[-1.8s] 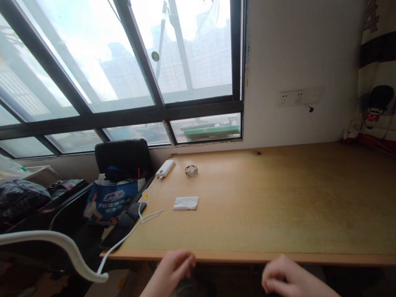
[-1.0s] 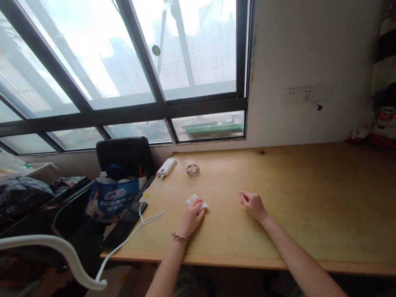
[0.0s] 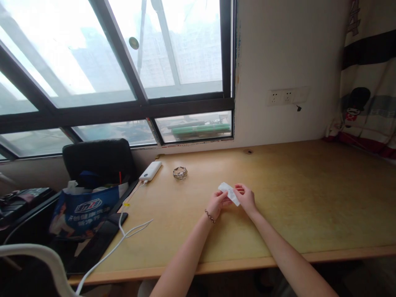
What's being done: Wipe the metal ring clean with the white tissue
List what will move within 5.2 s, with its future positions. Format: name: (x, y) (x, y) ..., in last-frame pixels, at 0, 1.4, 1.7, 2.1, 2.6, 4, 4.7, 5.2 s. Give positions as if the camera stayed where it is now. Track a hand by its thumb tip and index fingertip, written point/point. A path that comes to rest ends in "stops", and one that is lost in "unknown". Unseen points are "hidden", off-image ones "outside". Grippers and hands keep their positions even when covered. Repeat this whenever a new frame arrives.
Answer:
shiny faceted metal ring: (180, 173) (180, 173) (180, 173) (180, 173) (180, 171) (216, 183) (225, 188) (230, 191)
left hand: (227, 192)/(230, 192) (228, 193)/(227, 194) (227, 193)/(228, 192) (200, 179)/(199, 180) (186, 174)/(183, 173) (219, 194)/(218, 191) (225, 200)/(228, 196) (229, 202)/(223, 183)
right hand: (234, 189)/(234, 187) (229, 194)/(225, 194) (230, 197)/(226, 193) (240, 190)/(240, 191) (241, 193)/(240, 180) (242, 186)/(242, 184) (233, 192)/(230, 190) (233, 196)/(231, 199)

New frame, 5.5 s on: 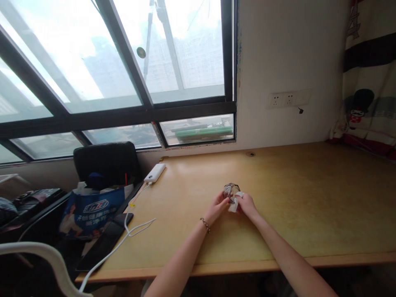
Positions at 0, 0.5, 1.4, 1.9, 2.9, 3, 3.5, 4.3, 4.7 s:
white tissue: (235, 202) (235, 204) (233, 205) (235, 200) (232, 206) (232, 205) (235, 203) (232, 211) (233, 202)
shiny faceted metal ring: (231, 192) (230, 195) (227, 199) (232, 195) (230, 201) (230, 201) (230, 195) (230, 203) (232, 195)
left hand: (229, 199)/(233, 191) (229, 199)/(232, 195) (219, 192)/(228, 198) (229, 199)/(233, 197) (223, 194)/(228, 203) (224, 195)/(229, 203) (233, 204)/(232, 201) (224, 195)/(226, 205) (232, 202)/(233, 197)
right hand: (236, 196)/(235, 203) (234, 198)/(233, 203) (233, 201)/(232, 203) (235, 194)/(234, 203) (232, 202)/(233, 207) (233, 200)/(234, 207) (234, 200)/(234, 205) (229, 205)/(230, 209) (234, 195)/(232, 202)

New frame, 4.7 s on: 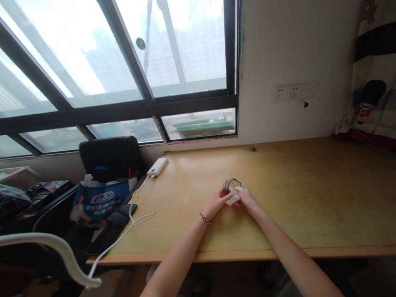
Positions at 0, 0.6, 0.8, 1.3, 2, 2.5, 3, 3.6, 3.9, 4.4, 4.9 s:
left hand: (232, 195)/(234, 191) (225, 186)/(228, 186) (226, 186)/(228, 188) (226, 187)/(228, 188) (231, 192)/(232, 196) (230, 192)/(232, 195) (233, 196)/(235, 187) (223, 186)/(232, 193) (227, 189)/(232, 197) (219, 183)/(230, 186) (220, 183)/(230, 192)
right hand: (234, 188)/(233, 195) (230, 196)/(230, 188) (236, 195)/(235, 184) (237, 186)/(236, 192) (236, 189)/(235, 192) (236, 188)/(235, 191) (236, 194)/(235, 196) (235, 189)/(236, 193) (239, 185)/(238, 193) (231, 190)/(233, 195) (235, 187)/(243, 180)

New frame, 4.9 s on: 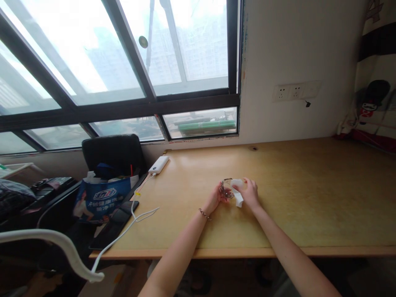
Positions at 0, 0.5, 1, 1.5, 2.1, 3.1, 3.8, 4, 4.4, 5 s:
white tissue: (238, 191) (237, 193) (234, 195) (239, 191) (235, 187) (242, 181) (231, 196) (231, 195) (232, 189) (232, 187)
shiny faceted metal ring: (227, 189) (229, 189) (233, 196) (234, 189) (232, 191) (227, 184) stops
left hand: (220, 182)/(230, 191) (221, 182)/(231, 193) (227, 188)/(234, 201) (230, 191)/(235, 193) (235, 198)/(234, 187) (226, 191)/(227, 182) (225, 187)/(227, 185) (224, 185)/(228, 185) (230, 190)/(231, 182) (227, 188)/(229, 182)
right hand: (235, 185)/(243, 179) (235, 188)/(232, 183) (234, 190)/(236, 193) (239, 185)/(237, 189) (242, 189)/(239, 184) (246, 183)/(244, 183) (229, 194)/(225, 193) (228, 195)/(228, 192) (229, 193)/(228, 186) (228, 193)/(227, 182)

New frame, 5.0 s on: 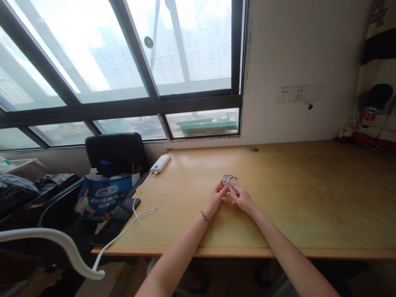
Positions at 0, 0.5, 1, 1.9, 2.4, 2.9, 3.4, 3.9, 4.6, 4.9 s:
white tissue: (233, 187) (240, 189) (232, 189) (225, 189) (229, 183) (225, 180) (230, 181) (232, 184) (230, 186) (227, 184)
shiny faceted metal ring: (230, 184) (233, 180) (230, 180) (238, 181) (236, 184) (234, 189) (237, 184) (242, 181) (240, 183) (236, 185)
left hand: (228, 187)/(230, 182) (226, 185)/(227, 178) (221, 182)/(231, 181) (226, 186)/(227, 184) (230, 191)/(233, 181) (234, 194)/(238, 183) (232, 191)/(235, 180) (238, 197)/(242, 186) (241, 200)/(246, 189) (239, 198)/(244, 187)
right hand: (229, 193)/(228, 182) (242, 182)/(236, 182) (239, 182)/(230, 181) (247, 179)/(247, 179) (244, 181)/(243, 181) (239, 184)/(236, 184) (244, 182)/(244, 180) (250, 179)/(250, 178) (247, 181)/(247, 181) (241, 184)/(241, 183)

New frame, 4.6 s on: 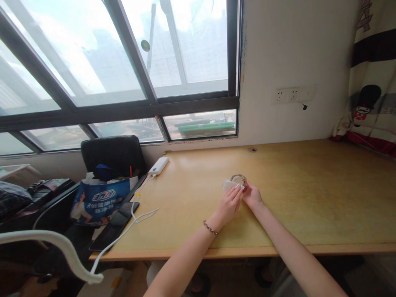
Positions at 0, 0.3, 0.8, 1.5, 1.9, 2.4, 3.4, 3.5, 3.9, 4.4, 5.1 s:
white tissue: (230, 186) (227, 184) (221, 184) (225, 184) (224, 186) (223, 181) (238, 198) (237, 199) (226, 191) (224, 194) (224, 195)
shiny faceted metal ring: (239, 183) (235, 186) (233, 188) (236, 187) (235, 184) (234, 188) (237, 180) (238, 181) (249, 173) (280, 164) (282, 164)
left hand: (240, 200)/(245, 189) (239, 198)/(243, 187) (230, 191)/(232, 180) (236, 196)/(240, 185) (234, 193)/(233, 181) (230, 191)/(234, 183) (229, 188)/(236, 191) (228, 187)/(235, 190) (221, 183)/(224, 183) (224, 185)/(226, 184) (223, 184)/(228, 183)
right hand: (246, 181)/(245, 181) (240, 184)/(240, 183) (239, 184)/(239, 183) (241, 183)/(241, 184) (242, 182)/(243, 182) (235, 187)/(237, 186) (238, 185)/(239, 184) (236, 188)/(237, 186) (248, 181)/(244, 177) (279, 169)/(277, 168) (262, 170)/(263, 166)

